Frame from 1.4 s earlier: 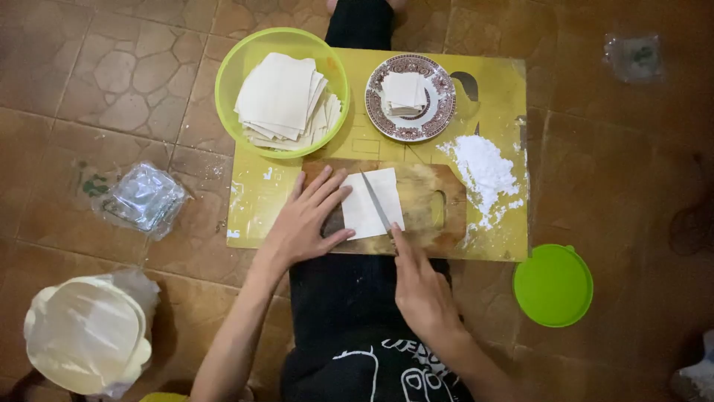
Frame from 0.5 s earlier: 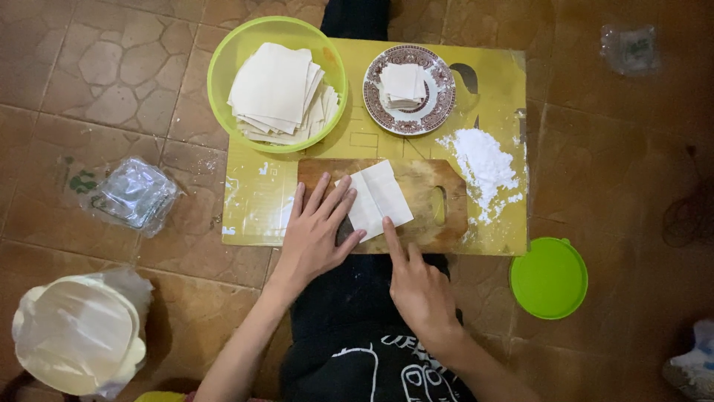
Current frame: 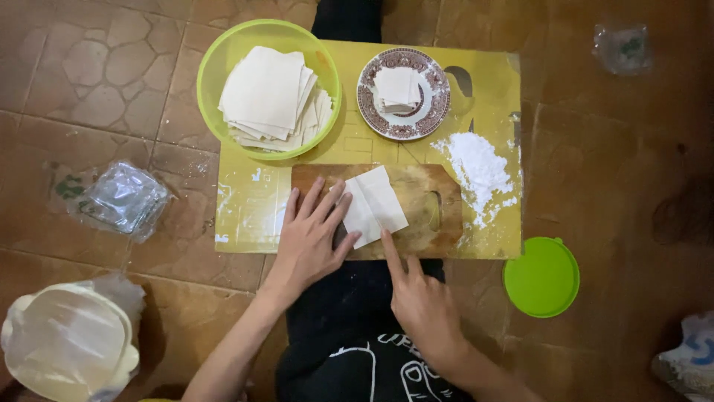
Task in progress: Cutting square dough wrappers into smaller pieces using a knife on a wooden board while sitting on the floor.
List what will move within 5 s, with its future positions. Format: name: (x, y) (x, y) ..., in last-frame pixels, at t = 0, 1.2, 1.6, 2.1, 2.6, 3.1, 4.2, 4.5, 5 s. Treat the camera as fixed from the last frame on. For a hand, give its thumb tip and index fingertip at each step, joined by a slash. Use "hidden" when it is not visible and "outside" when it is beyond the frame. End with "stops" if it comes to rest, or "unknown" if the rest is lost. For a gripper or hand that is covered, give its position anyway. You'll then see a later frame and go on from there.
kitchen knife: (379, 223) (396, 260) (433, 278) (404, 193) (405, 182) (417, 171) (394, 188) (397, 185) (399, 182)
left hand: (360, 233)/(349, 196) (359, 213)/(380, 172) (357, 209)/(378, 167) (371, 195)/(366, 170) (377, 187)/(375, 184) (366, 189)/(372, 171) (345, 226)/(354, 183) (350, 226)/(357, 186) (353, 226)/(360, 193)
right hand: (403, 279)/(384, 232) (429, 332)/(406, 279) (463, 331)/(457, 279) (392, 234)/(416, 219) (387, 230)/(417, 225) (386, 219)/(407, 213) (392, 227)/(411, 212) (400, 224)/(414, 207) (396, 217)/(413, 194)

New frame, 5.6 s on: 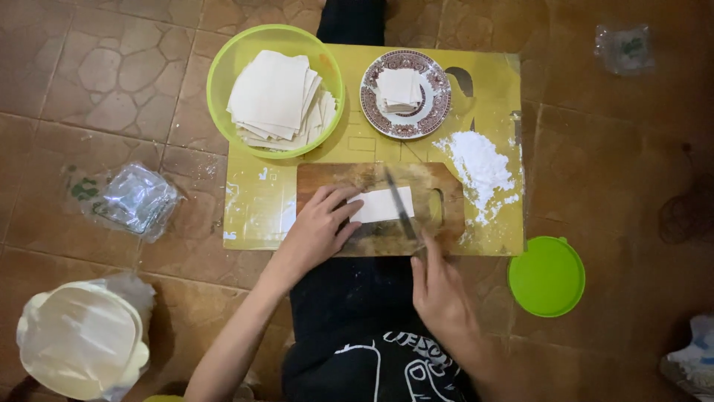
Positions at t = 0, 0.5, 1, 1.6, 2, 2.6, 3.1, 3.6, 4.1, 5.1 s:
kitchen knife: (408, 228) (423, 168) (419, 158) (392, 165) (395, 166) (400, 166) (416, 212) (393, 225) (392, 223) (387, 215)
left hand: (360, 221)/(361, 203) (360, 221)/(366, 209) (358, 222)/(370, 203) (360, 222)/(361, 194) (363, 220)/(365, 192) (367, 220)/(372, 190) (365, 219)/(361, 196) (366, 217)/(364, 204) stops
right hand: (413, 262)/(420, 231) (406, 202)/(430, 189) (404, 204)/(419, 197) (397, 185)/(402, 174) (399, 183)/(403, 176) (404, 182)/(408, 173) (418, 240)/(424, 221) (408, 267)/(401, 227) (407, 269)/(398, 225) (409, 271)/(391, 221)

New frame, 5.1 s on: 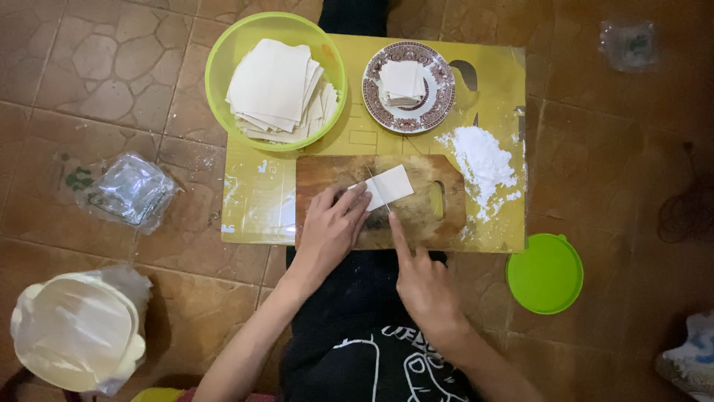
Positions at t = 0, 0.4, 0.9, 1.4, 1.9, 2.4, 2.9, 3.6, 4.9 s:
kitchen knife: (388, 210) (398, 227) (442, 208) (403, 176) (409, 160) (410, 139) (410, 155) (412, 156) (438, 34)
square dough wrapper: (380, 189) (380, 189) (383, 191) (383, 191) (385, 198) (384, 197) (380, 187) (381, 181) (409, 77)
left hand: (368, 209)/(369, 196) (367, 212)/(369, 195) (367, 213)/(363, 174) (369, 215)/(360, 188) (365, 205)/(363, 188) (383, 193)/(390, 184) (367, 192)/(373, 181) (363, 193)/(366, 167) (386, 53)/(398, 20)
right hand: (409, 266)/(392, 216) (421, 287)/(405, 239) (429, 246)/(447, 239) (399, 196)/(402, 178) (405, 198)/(413, 185) (390, 189)/(401, 186) (388, 196)/(405, 191) (390, 190)/(404, 191) (424, 77)/(436, 72)

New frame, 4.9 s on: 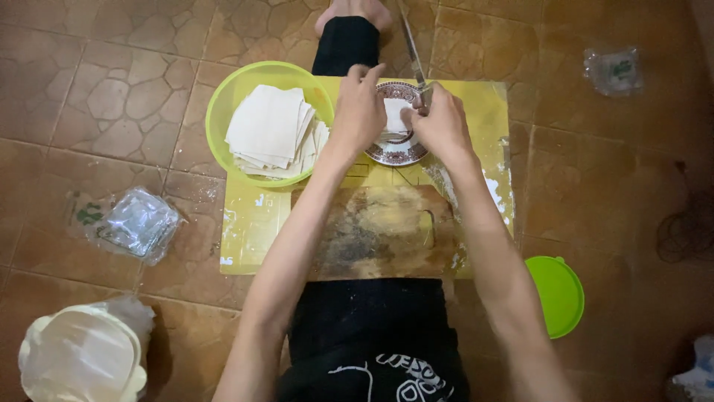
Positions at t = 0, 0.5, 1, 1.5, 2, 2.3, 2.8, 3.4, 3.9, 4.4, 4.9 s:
kitchen knife: (419, 76) (420, 81) (470, 96) (472, 143) (492, 143) (488, 160) (421, 235) (395, 222) (400, 207) (399, 241) (403, 240)
square dough wrapper: (264, 123) (264, 123) (264, 123) (269, 115) (331, 201) (362, 236) stops
left hand: (373, 93)/(383, 64) (397, 143)/(376, 110) (292, 157)/(261, 98) (288, 144)/(286, 128) (320, 178)/(309, 205) (344, 218)/(337, 186) (354, 255)/(356, 226) (363, 230)/(354, 200) (360, 227)/(337, 221) (360, 260)/(357, 232) (373, 280)/(362, 221)
right hand: (409, 114)/(419, 110) (409, 113)/(421, 115) (440, 137)/(450, 145) (446, 171)/(456, 180) (461, 172)/(471, 183) (455, 188)/(469, 201) (414, 265)/(425, 249) (387, 249)/(400, 240) (393, 235)/(404, 241) (404, 271)/(409, 261) (416, 271)/(411, 236)

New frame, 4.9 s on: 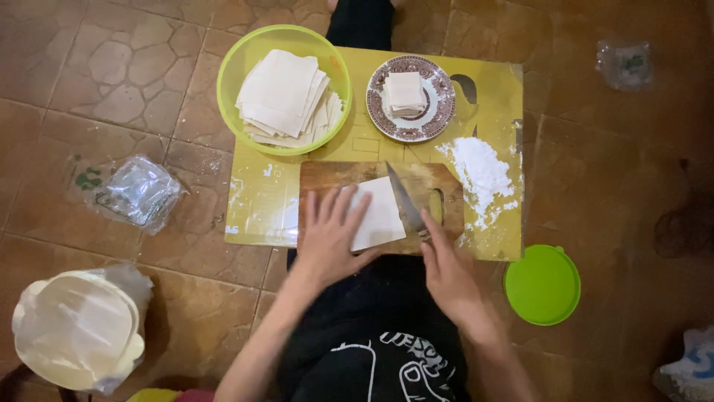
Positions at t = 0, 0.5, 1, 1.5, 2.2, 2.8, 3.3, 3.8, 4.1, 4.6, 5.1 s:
kitchen knife: (413, 214) (428, 210) (404, 222) (396, 219) (394, 220) (416, 245) (467, 257) (413, 189) (420, 178) (435, 167) (444, 124)
square dough wrapper: (370, 214) (370, 209) (384, 207) (382, 206) (382, 206) (382, 206) (382, 206) (381, 207) (382, 209) (385, 205) (377, 210)
left hand: (379, 255)/(371, 195) (362, 238)/(360, 237) (376, 246)/(374, 221) (366, 235)/(366, 209) (369, 210)/(385, 169) (370, 210)/(383, 174) (372, 194)/(385, 167) (379, 197)/(385, 175) (380, 184)/(381, 179) (379, 174)/(388, 165) (365, 196)/(379, 164)
right hand: (425, 245)/(422, 210) (442, 242)/(436, 208) (421, 247)/(407, 216) (416, 248)/(397, 216) (421, 257)/(393, 218) (466, 298)/(428, 250) (484, 292)/(484, 249) (403, 215)/(423, 222) (401, 220)/(425, 215) (413, 205)/(440, 181) (421, 175)/(442, 162)

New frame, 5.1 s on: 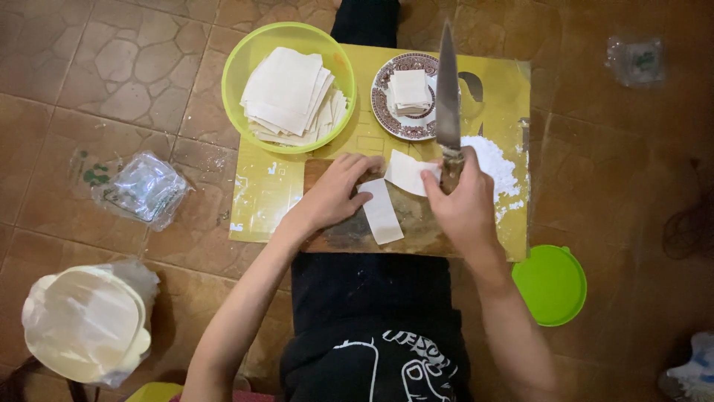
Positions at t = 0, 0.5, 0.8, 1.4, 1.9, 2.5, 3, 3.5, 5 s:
kitchen knife: (448, 125) (450, 118) (425, 188) (395, 202) (399, 191) (406, 181) (407, 178) (411, 175) (429, 174)
square dough wrapper: (380, 211) (380, 210) (380, 210) (381, 209) (383, 206) (388, 203) (389, 203) (390, 194) (391, 194)
left hand: (369, 197)/(383, 164) (366, 172)/(378, 159) (360, 182)/(366, 154) (366, 185)/(380, 173) (363, 219)/(377, 184) (366, 216)/(377, 184) (365, 212)/(384, 180) (372, 169)/(381, 160) (381, 245)/(378, 213)
right hand: (425, 176)/(447, 163) (418, 180)/(440, 162) (393, 222)/(410, 220) (372, 239)/(406, 227) (403, 229)/(410, 205) (406, 221)/(417, 193) (404, 221)/(416, 192) (407, 219)/(421, 185) (414, 214)/(443, 189)

